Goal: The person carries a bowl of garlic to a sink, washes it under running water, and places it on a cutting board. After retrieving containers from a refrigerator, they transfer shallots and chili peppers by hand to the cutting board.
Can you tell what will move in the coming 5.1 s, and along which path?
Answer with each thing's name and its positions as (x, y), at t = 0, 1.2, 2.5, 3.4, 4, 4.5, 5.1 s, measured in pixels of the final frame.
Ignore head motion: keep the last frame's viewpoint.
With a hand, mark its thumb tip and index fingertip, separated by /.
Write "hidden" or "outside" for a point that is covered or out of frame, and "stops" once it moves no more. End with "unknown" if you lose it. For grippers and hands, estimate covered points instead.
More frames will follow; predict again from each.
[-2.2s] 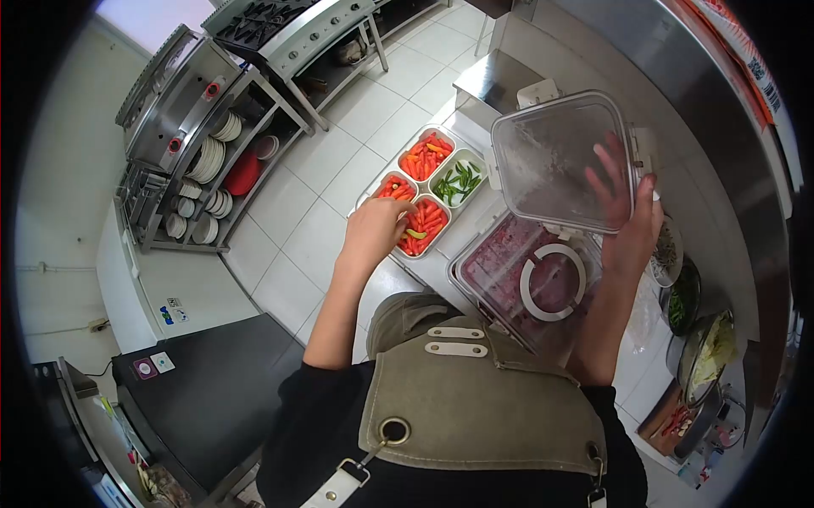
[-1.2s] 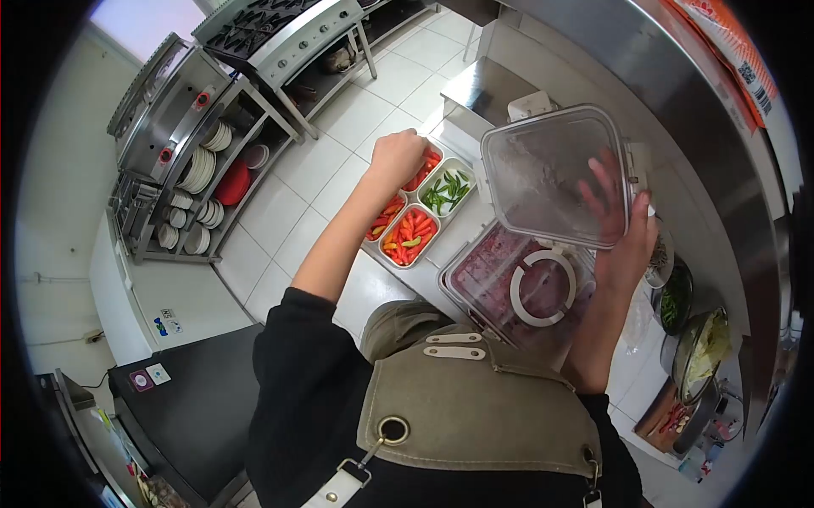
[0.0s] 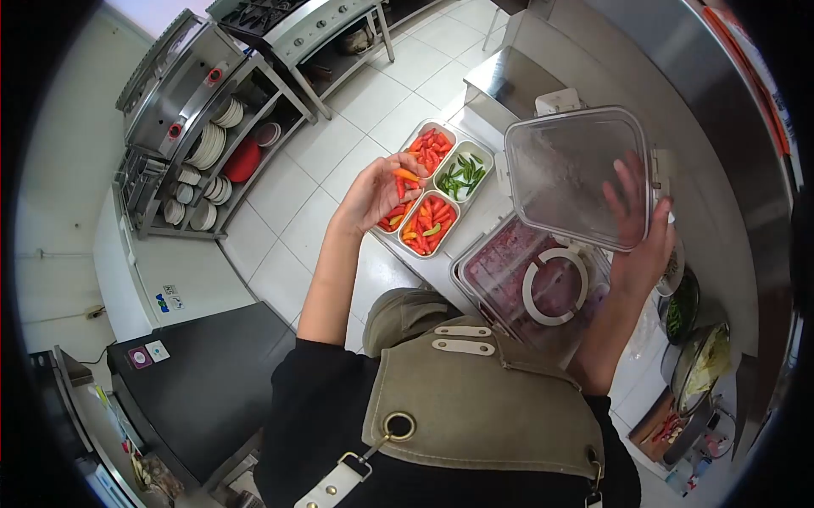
handful of red chili peppers: (404, 179) (396, 188) (403, 193) (394, 154) (389, 130) (405, 119) (407, 171)
left hand: (398, 156)/(416, 167) (386, 221)/(387, 208) (391, 171)/(408, 157) (426, 164)/(438, 157) (417, 143)/(412, 140) (403, 116)/(410, 127) (404, 145)/(419, 134)

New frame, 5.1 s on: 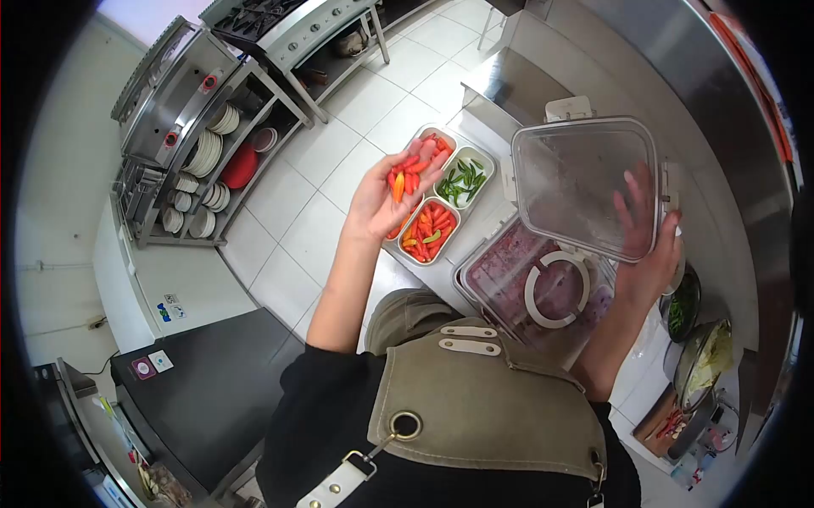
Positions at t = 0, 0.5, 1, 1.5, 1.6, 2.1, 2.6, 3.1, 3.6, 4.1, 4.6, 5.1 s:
clear rectangular lid with white clips: (586, 188) (656, 299) (632, 494) outside outside outside (646, 506) (677, 483) (671, 471) (607, 489) outside (468, 426)
handful of red chili peppers: (406, 177) (495, 235) (608, 410) (640, 432) (649, 427) (666, 416) (679, 418) (673, 424) stops
left hand: (403, 153)/(418, 142) (531, 239)/(522, 228) (639, 410)/(634, 418) (655, 433)/(658, 438) (661, 426)/(666, 433) (677, 415)/(679, 414) (683, 429)/(686, 420) (685, 426)/(688, 417) (644, 459)/(643, 454) outside/(542, 494) (458, 505)/(492, 478) (369, 358)/(372, 303)
right hand: (680, 210)/(659, 173) (719, 364)/(717, 323) outside outside outside outside unknown

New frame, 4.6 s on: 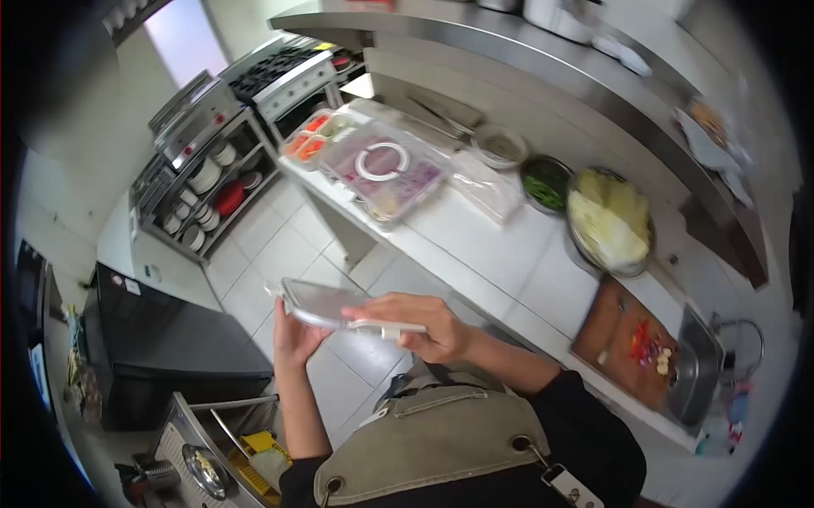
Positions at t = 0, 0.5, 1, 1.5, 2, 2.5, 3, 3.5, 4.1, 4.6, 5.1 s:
clear rectangular lid with white clips: (341, 309) (279, 153) (306, 136) (316, 137) (317, 137) (316, 136) (309, 128) (313, 130) (310, 131) (315, 134) (320, 124)
left hand: (277, 294)/(322, 288) (253, 130)/(263, 125) (309, 103)/(314, 104) (326, 108)/(329, 110) (327, 109)/(331, 110) (328, 103)/(335, 104) (295, 125)/(302, 117) (299, 120)/(307, 116) (296, 123)/(301, 116) (296, 132)/(305, 129) (303, 122)/(313, 118)
right hand: (392, 331)/(362, 311) (299, 180)/(287, 156) (326, 132)/(333, 125) (329, 134)/(341, 129) (327, 134)/(336, 130) (332, 134)/(338, 130) (322, 132)/(329, 123) (330, 135)/(336, 125) (315, 138)/(331, 130) (317, 137)/(337, 134) (318, 154)/(333, 147)

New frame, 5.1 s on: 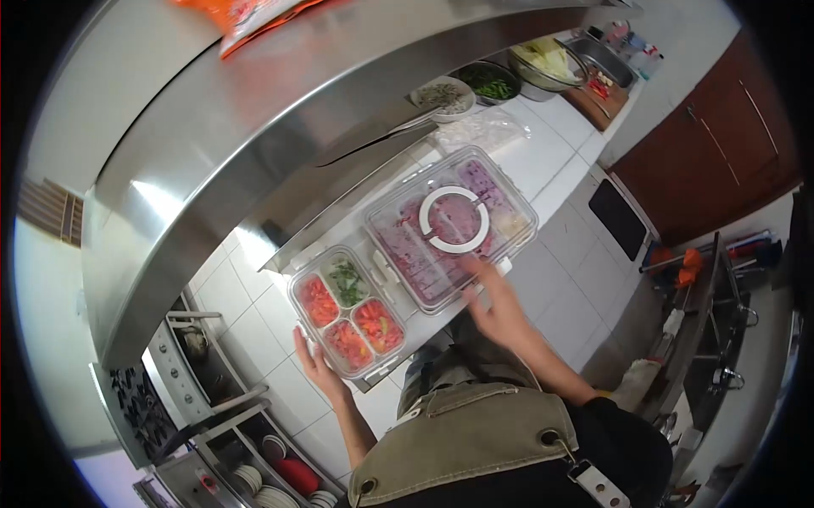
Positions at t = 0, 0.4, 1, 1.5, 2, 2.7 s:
left hand: (317, 344)/(302, 328) (395, 280)/(369, 256) (404, 264)/(375, 243) (400, 268)/(379, 244) (410, 184)/(398, 191) (407, 192)/(398, 192)
right hand: (470, 292)/(470, 264) (539, 192)/(530, 190) (525, 188)/(524, 193) (522, 191)/(515, 190) (520, 193)/(512, 191) (518, 197)/(513, 195)

